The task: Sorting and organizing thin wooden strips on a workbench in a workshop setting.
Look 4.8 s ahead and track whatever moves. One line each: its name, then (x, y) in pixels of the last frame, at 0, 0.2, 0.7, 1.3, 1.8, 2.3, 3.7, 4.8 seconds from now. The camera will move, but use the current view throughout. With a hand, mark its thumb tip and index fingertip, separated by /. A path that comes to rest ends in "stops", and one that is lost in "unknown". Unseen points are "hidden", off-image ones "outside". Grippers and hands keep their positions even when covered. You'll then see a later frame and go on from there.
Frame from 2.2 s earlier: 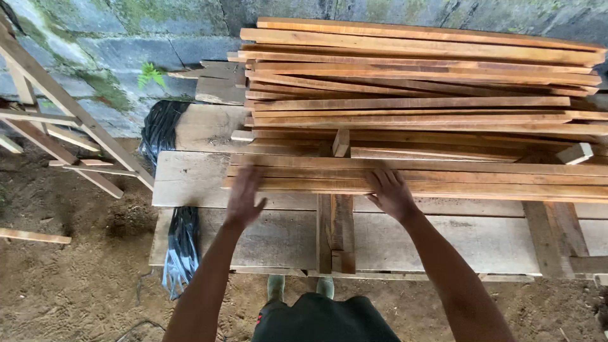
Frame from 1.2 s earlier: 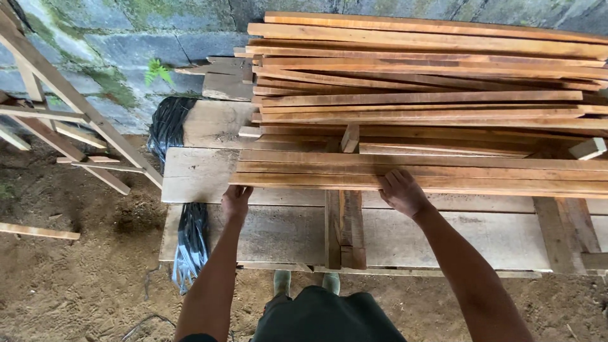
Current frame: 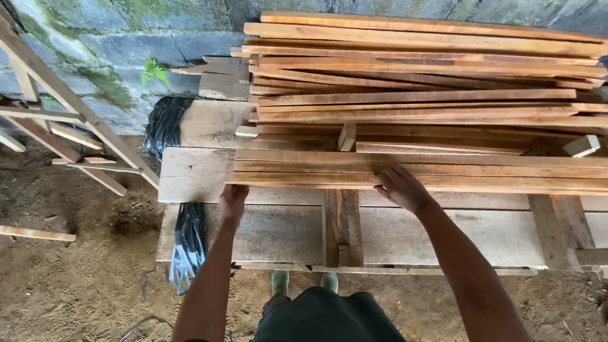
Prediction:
left hand: (249, 189)/(242, 178) (244, 189)/(215, 175) (246, 190)/(228, 169) (248, 196)/(239, 174) (243, 193)/(241, 176) (246, 193)/(244, 177) (233, 171)/(238, 162) (236, 169)/(241, 167)
right hand: (380, 187)/(380, 178) (379, 184)/(378, 176) (384, 182)/(384, 176) (387, 182)/(385, 177) (388, 183)/(386, 177) (387, 184)/(385, 175) (390, 174)/(390, 158) (369, 171)/(370, 159)

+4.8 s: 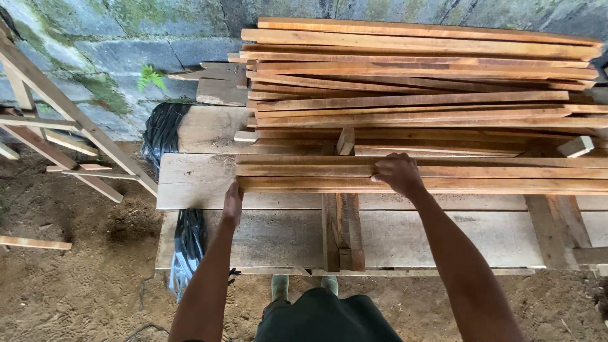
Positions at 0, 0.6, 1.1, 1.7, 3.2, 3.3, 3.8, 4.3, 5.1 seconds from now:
left hand: (235, 179)/(240, 176) (234, 179)/(232, 171) (237, 178)/(239, 166) (231, 174)/(232, 164) (226, 164)/(234, 161) (228, 164)/(235, 160) (236, 179)/(236, 181) (238, 176)/(239, 173) (241, 178)/(242, 173)
right hand: (368, 178)/(369, 166) (378, 182)/(380, 172) (376, 178)/(376, 171) (373, 170)/(378, 158) (372, 174)/(375, 158) (373, 174)/(375, 158) (376, 177)/(378, 161) (376, 171)/(377, 157) (364, 173)/(368, 159)

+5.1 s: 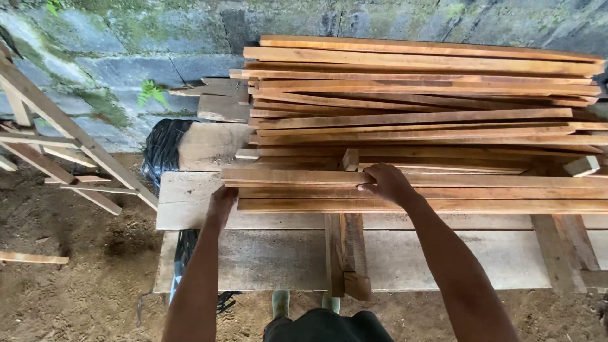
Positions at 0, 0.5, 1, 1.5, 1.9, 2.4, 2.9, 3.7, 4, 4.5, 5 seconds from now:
narrow stack of wooden strips: (427, 206) (427, 206) (427, 206) (427, 206) (427, 206) (427, 206) (427, 206) (429, 206) (436, 206) (442, 211) (438, 206)
bundle of wooden strips: (422, 181) (420, 183) (419, 181) (417, 182) (418, 180) (419, 183) (421, 185) (428, 187) (435, 185) (438, 190) (434, 187)
left hand: (237, 193)/(238, 187) (235, 189)/(233, 183) (230, 185)/(236, 189) (231, 182)/(241, 186) (235, 183)/(237, 182) (228, 178)/(236, 186) (233, 178)/(237, 174) (241, 178)/(242, 178) (241, 176)/(244, 177) (248, 181)/(232, 174) (307, 220)/(300, 177)
right hand: (362, 189)/(365, 174) (369, 189)/(371, 177) (368, 189)/(371, 174) (368, 190)/(372, 175) (368, 190)/(371, 176) (367, 189)/(370, 177) (373, 185)/(372, 171) (370, 182)/(372, 179) (371, 181)/(372, 177) (369, 190)/(369, 179) (363, 218)/(364, 177)

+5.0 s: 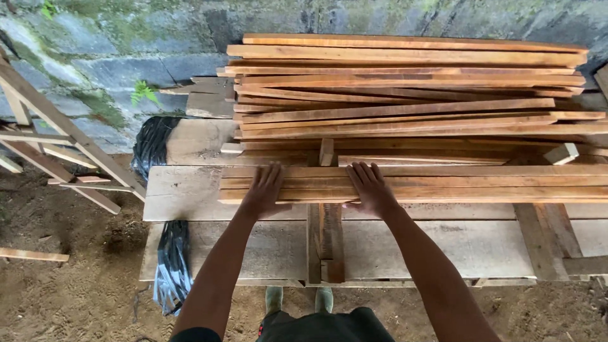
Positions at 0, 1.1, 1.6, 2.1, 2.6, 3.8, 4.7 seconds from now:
narrow stack of wooden strips: (416, 195) (414, 198) (403, 198) (411, 200) (419, 200) (397, 198) (389, 197)
bundle of wooden strips: (416, 177) (415, 182) (404, 180) (412, 181) (423, 181) (400, 180) (394, 179)
left hand: (292, 211)/(285, 169) (284, 212)/(278, 172) (288, 212)/(281, 168) (315, 211)/(325, 186) (333, 208)/(346, 176) (353, 211)/(354, 168) (352, 209)/(353, 167)
right hand: (348, 209)/(347, 168) (349, 212)/(355, 175) (349, 211)/(354, 173) (348, 212)/(352, 172) (348, 212)/(350, 167) (445, 209)/(453, 167) (443, 208)/(455, 166)

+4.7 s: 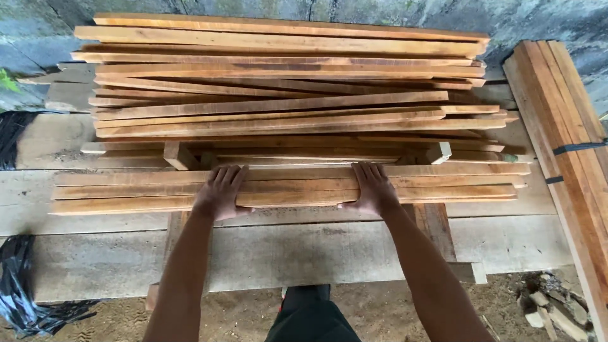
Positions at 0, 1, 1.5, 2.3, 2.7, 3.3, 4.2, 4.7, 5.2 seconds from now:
bundle of wooden strips: (291, 181) (299, 179) (300, 180) (301, 180) (302, 178) (299, 181) (300, 182) (303, 183) (308, 180)
left hand: (248, 213)/(246, 168) (263, 208)/(255, 166) (262, 211)/(255, 168) (240, 215)/(232, 172) (240, 212)/(232, 170) (240, 214)/(233, 170) (246, 207)/(252, 177) (229, 202)/(249, 174) (227, 203)/(247, 172)
right hand: (344, 209)/(353, 165) (345, 205)/(351, 163) (349, 207)/(351, 164) (375, 208)/(377, 167) (375, 206)/(378, 164) (376, 207)/(378, 165) (377, 204)/(378, 167) (390, 202)/(387, 168) (391, 202)/(395, 165)

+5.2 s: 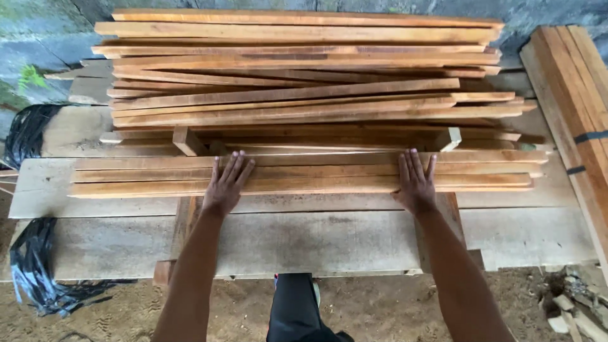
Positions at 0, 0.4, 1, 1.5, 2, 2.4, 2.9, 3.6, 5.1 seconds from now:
narrow stack of wooden strips: (302, 185) (301, 186) (305, 201) (307, 206) (305, 212) (305, 220) (306, 220) (302, 218) (300, 228)
left hand: (233, 192)/(252, 161) (232, 190)/(253, 162) (240, 198)/(253, 179) (238, 204)/(249, 188) (236, 210)/(248, 196) (236, 223)/(244, 205) (234, 224)/(244, 205) (243, 229)/(241, 216) (315, 217)/(311, 220)
right hand: (397, 193)/(400, 155) (398, 194)/(404, 155) (402, 205)/(408, 167) (403, 209)/(409, 173) (407, 217)/(411, 185) (407, 222)/(411, 195) (406, 226)/(410, 208) (397, 228)/(404, 212) (326, 220)/(329, 217)

